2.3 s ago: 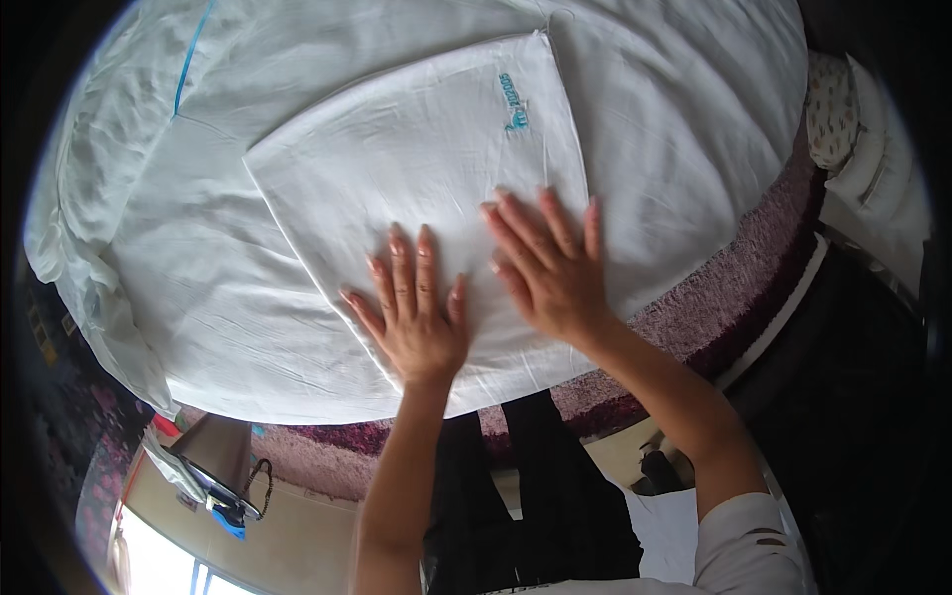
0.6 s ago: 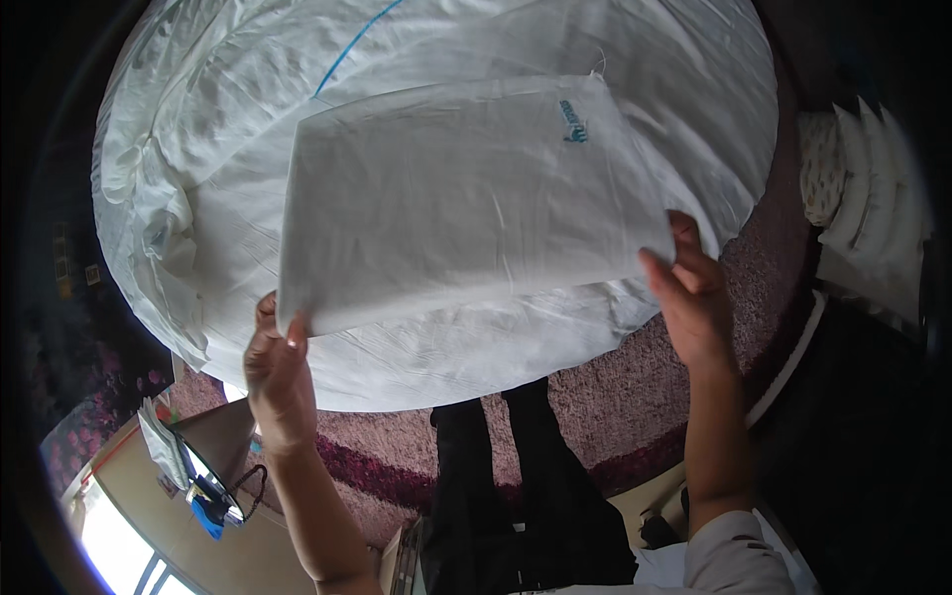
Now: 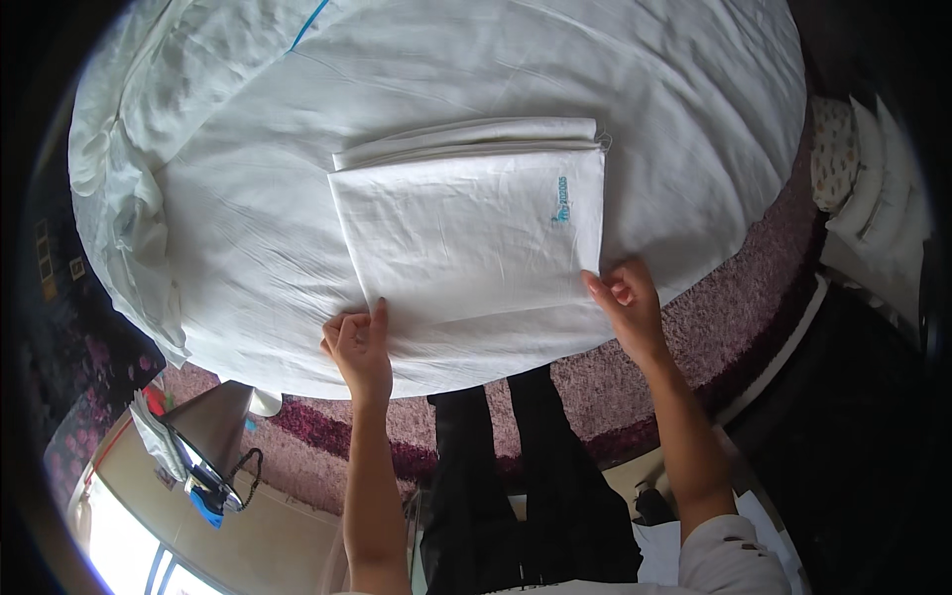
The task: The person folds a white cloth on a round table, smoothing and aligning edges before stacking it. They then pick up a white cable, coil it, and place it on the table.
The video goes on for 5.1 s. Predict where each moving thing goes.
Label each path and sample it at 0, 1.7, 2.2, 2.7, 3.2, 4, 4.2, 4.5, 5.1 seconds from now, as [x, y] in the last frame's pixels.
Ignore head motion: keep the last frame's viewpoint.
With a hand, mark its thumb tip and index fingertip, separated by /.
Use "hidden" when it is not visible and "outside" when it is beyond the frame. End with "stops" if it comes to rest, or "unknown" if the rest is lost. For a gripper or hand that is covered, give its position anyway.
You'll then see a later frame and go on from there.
white pillowcase with blue logo: [476, 231] [472, 231] [470, 228] [481, 219] [486, 217] [473, 220] [474, 221] [477, 221] [472, 209]
left hand: [381, 307]/[375, 320] [383, 197]/[356, 197] [351, 216]/[347, 200] [347, 164]/[346, 167] [353, 149]/[352, 168] [381, 244]/[393, 262] [398, 286]/[407, 292] [384, 282]/[390, 314] [415, 174]/[388, 130]
right hand: [593, 275]/[615, 286] [471, 181]/[449, 153] [492, 193]/[522, 164] [522, 129]/[560, 140] [545, 100]/[580, 116] [457, 203]/[440, 144] [454, 205]/[438, 143] [455, 203]/[439, 141] [445, 182]/[434, 131]

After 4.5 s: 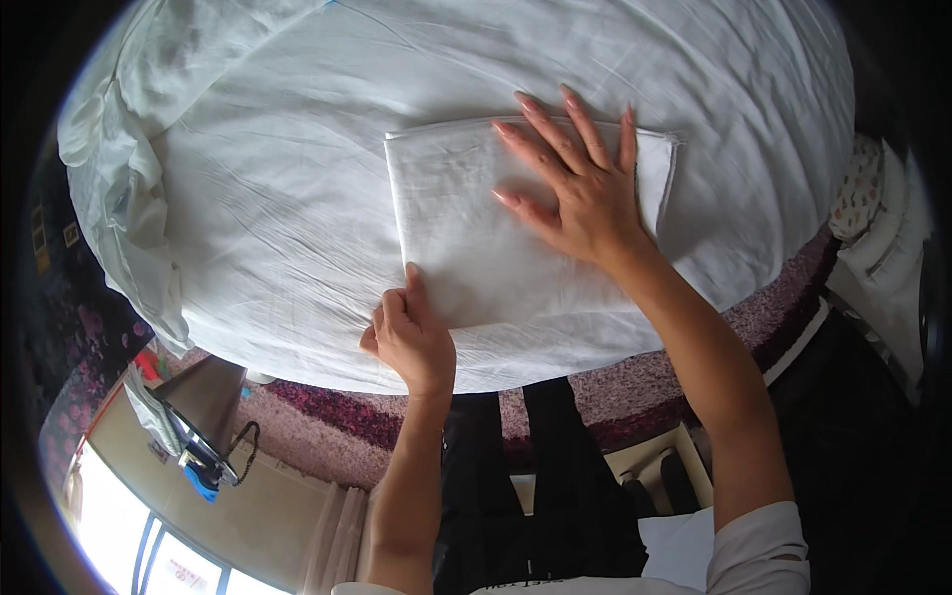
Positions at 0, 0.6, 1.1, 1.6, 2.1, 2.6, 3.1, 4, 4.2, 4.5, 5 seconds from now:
white pillowcase with blue logo: [528, 223] [528, 212] [578, 221] [592, 244] [577, 227] [565, 223] [547, 222] [540, 213] [524, 218] [518, 218] [542, 212]
left hand: [416, 276]/[419, 309] [467, 163]/[441, 110] [634, 231]/[649, 201] [643, 230]/[610, 200] [652, 189]/[620, 157] [649, 130]/[626, 113] [659, 161]/[643, 110] [620, 243]/[619, 186] [643, 273]/[624, 192] [644, 303]/[632, 219] [535, 198]/[535, 144]
right hand: [508, 201]/[501, 132] [505, 181]/[501, 122] [636, 302]/[622, 280] [588, 351]/[601, 304] [587, 319]/[577, 293] [585, 291]/[579, 300] [606, 290]/[616, 291] [610, 188]/[610, 140] [620, 154]/[610, 113] [621, 150]/[612, 111] [565, 191]/[570, 143]

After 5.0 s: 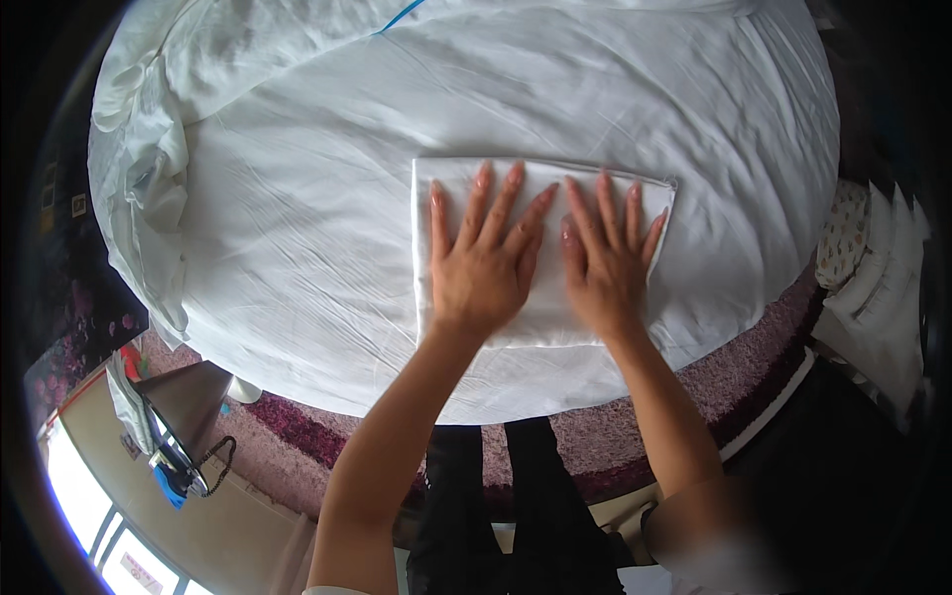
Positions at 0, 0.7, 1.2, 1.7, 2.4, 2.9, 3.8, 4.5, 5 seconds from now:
white pillowcase with blue logo: [541, 253] [539, 252] [552, 243] [392, 389] [137, 448] [135, 408] [126, 408] stops
white pillowcase with blue logo: [149, 193] [149, 193] [149, 193] [149, 193] [149, 193] [149, 193] [149, 193] [167, 204] [178, 231]
left hand: [535, 240]/[539, 189] [493, 291]/[473, 242] [475, 280]/[453, 279] [322, 411]/[337, 393] [148, 471]/[157, 468] [151, 432]/[157, 428] [155, 442]/[152, 449] [141, 347]/[147, 333] [156, 295]/[166, 292]
right hand: [562, 235]/[570, 191] [599, 282]/[630, 244] [640, 268]/[638, 273] [525, 355]/[520, 343] [135, 404]/[145, 396] [138, 373]/[145, 374] [147, 379]/[143, 356] [204, 310]/[193, 310] [240, 380]/[243, 370]

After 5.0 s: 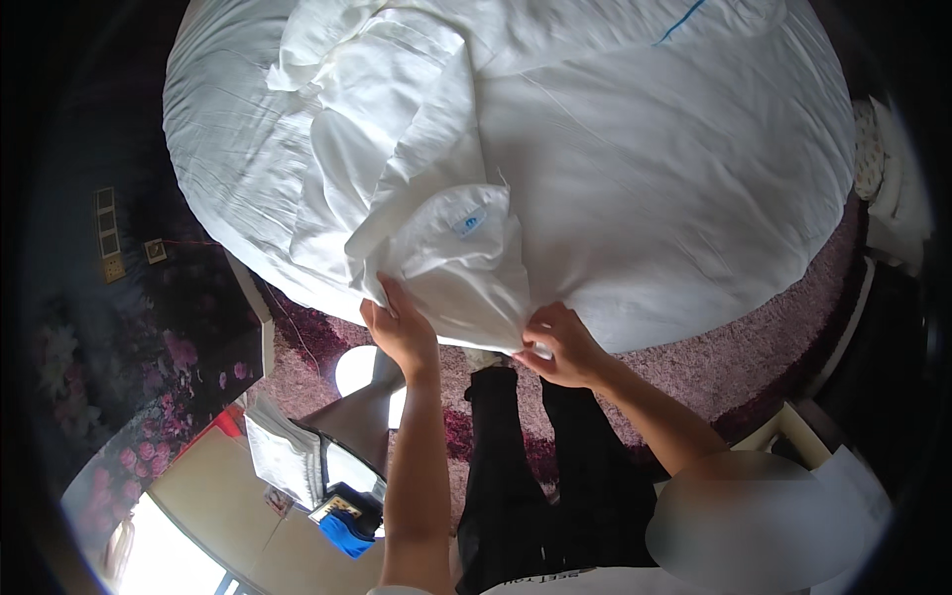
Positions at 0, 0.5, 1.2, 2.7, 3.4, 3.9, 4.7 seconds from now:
white pillowcase with blue logo: [409, 208] [445, 211] [444, 197] [434, 305] [573, 170] [558, 160] [582, 176]
left hand: [392, 281]/[391, 281] [609, 420]/[624, 389] [538, 182]/[468, 154] unknown
right hand: [523, 351]/[527, 339] [628, 237]/[616, 229] [516, 348]/[482, 303] [615, 411]/[592, 402] [717, 300]/[738, 291] [582, 192]/[590, 145] [544, 58]/[542, 79]

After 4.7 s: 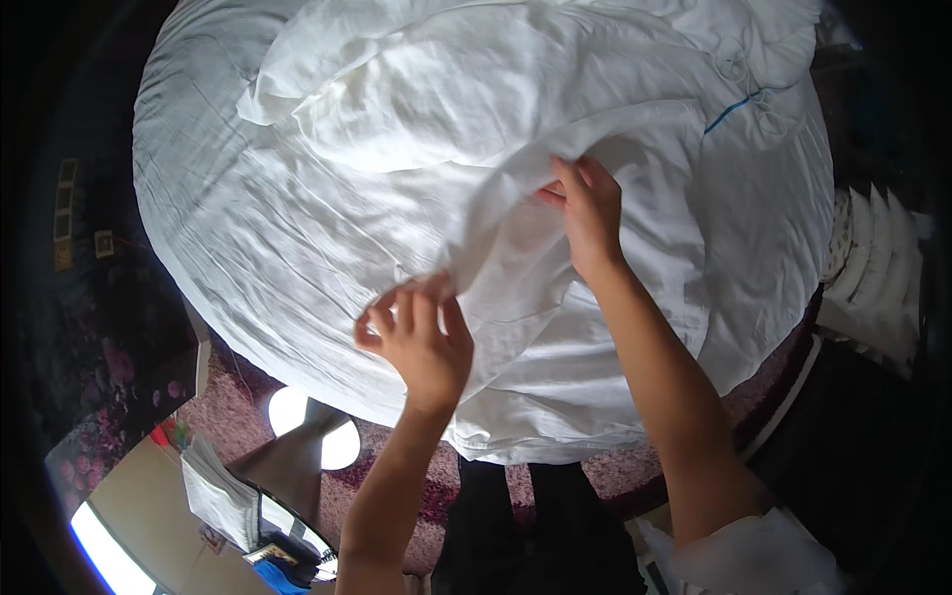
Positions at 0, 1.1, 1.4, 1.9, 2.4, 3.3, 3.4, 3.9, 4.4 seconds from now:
white pillowcase with blue logo: [565, 283] [578, 298] [583, 282] [563, 263] [564, 268] [582, 219] [584, 218] [590, 183] [570, 155]
left hand: [450, 285]/[436, 267] [494, 263]/[484, 245] [447, 218]/[440, 218] [352, 91]/[344, 98] [346, 133]/[339, 131] [542, 75]/[530, 46] [527, 74]/[521, 47] [518, 81]/[504, 46] [485, 78]/[454, 41]
right hand: [560, 149]/[549, 168] [549, 254]/[516, 261] [567, 246]/[533, 259] [603, 127]/[607, 122] [578, 116]/[583, 115] [678, 84]/[668, 108] [672, 85]/[662, 105] [675, 74]/[674, 69] [684, 78]/[697, 76]

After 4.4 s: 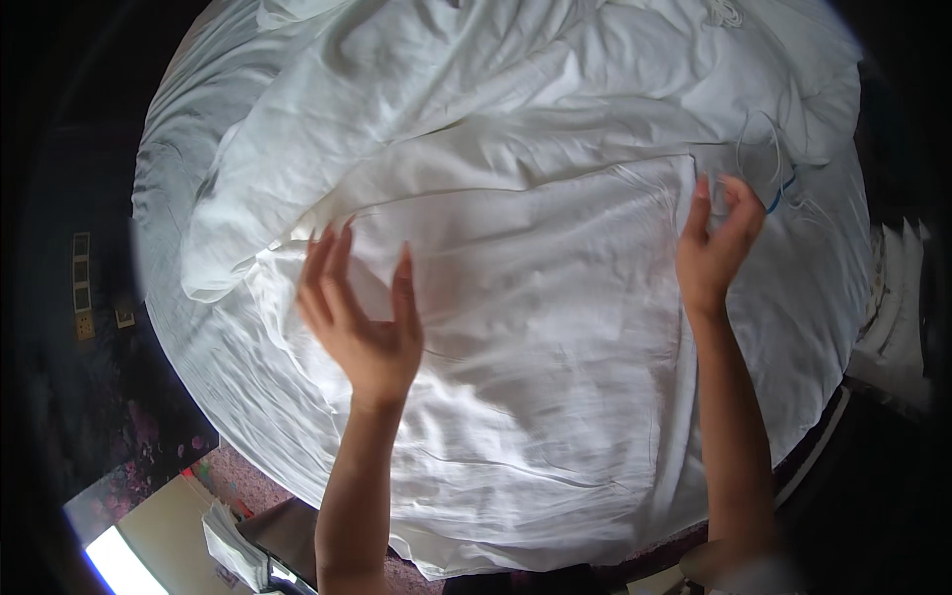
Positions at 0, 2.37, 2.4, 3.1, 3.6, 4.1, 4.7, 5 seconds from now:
white pillowcase with blue logo: [506, 357] [454, 371] [454, 367] [514, 362] [491, 395] [534, 423] [530, 445] [536, 456]
left hand: [406, 257]/[356, 222] [464, 297]/[444, 244] [454, 294]/[433, 242] [455, 400]/[434, 356] [335, 443]/[350, 447] [366, 471]/[337, 477] [613, 553]/[592, 544] [615, 549]/[592, 548]
right hand: [689, 188]/[708, 180] [473, 285]/[473, 231] [500, 273]/[505, 218] [551, 391]/[561, 347] [669, 425]/[678, 436] [656, 439]/[672, 439] [657, 455]/[656, 448] [655, 470]/[652, 469]

